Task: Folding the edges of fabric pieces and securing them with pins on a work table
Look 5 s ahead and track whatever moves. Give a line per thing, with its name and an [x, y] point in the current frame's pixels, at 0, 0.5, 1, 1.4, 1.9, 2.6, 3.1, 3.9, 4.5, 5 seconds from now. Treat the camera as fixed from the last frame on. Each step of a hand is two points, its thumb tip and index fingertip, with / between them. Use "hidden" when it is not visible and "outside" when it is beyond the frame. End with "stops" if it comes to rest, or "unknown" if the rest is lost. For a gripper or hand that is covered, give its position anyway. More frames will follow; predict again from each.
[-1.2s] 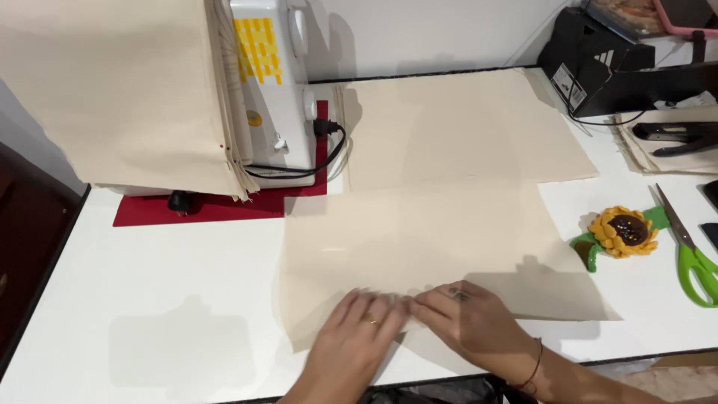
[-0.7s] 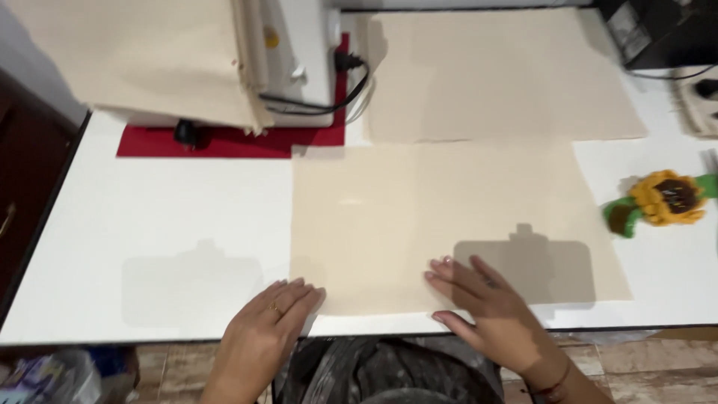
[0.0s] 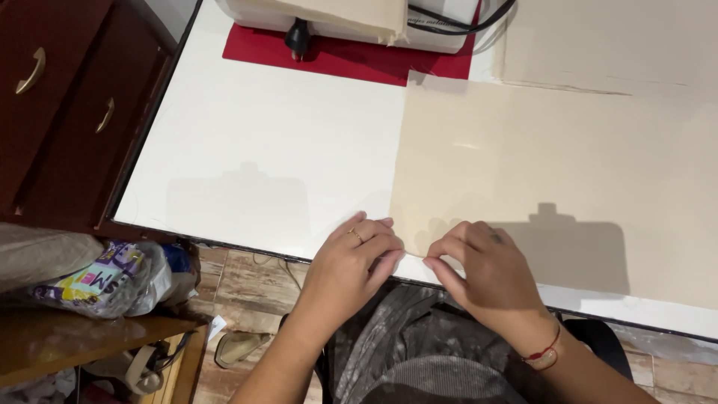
beige rectangular fabric piece: [567, 185] [552, 178] [547, 177] [546, 178] [547, 182] [566, 184] [541, 177] [533, 176] [543, 177] [547, 175]
left hand: [402, 255]/[401, 248] [397, 249]/[390, 254] [397, 250]/[389, 253] [376, 262]/[405, 242] [434, 309]/[408, 255] [449, 324]/[433, 258] [407, 307]/[395, 248] [433, 352]/[416, 254] [453, 344]/[443, 256] [470, 341]/[462, 257]
right hand: [430, 263]/[435, 257] [429, 252]/[438, 255] [427, 256]/[439, 258] [421, 259]/[439, 261] [452, 266]/[453, 266] [468, 269]/[477, 267] [442, 262]/[446, 258] [451, 260]/[460, 263] [466, 261]/[478, 265] [485, 266]/[495, 266]

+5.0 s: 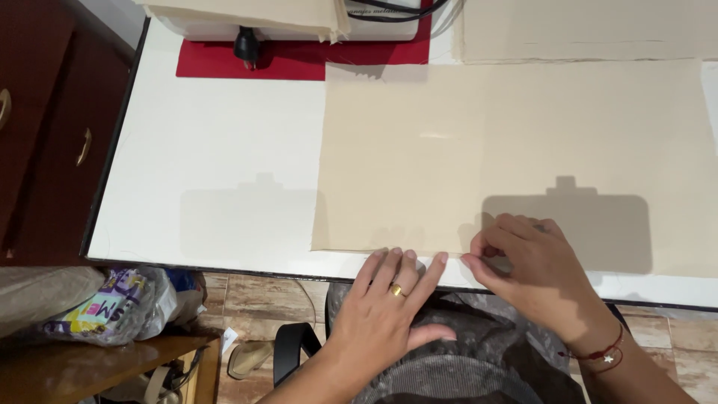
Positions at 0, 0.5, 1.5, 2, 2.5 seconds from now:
beige rectangular fabric piece: [518, 159] [518, 159] [498, 161] [502, 156] [508, 165]
left hand: [459, 340]/[440, 255] [473, 335]/[459, 256] unknown
right hand: [468, 260]/[479, 258] [485, 261]/[496, 258] [503, 251]/[511, 254] [516, 248]/[522, 248] [534, 257]/[537, 257]

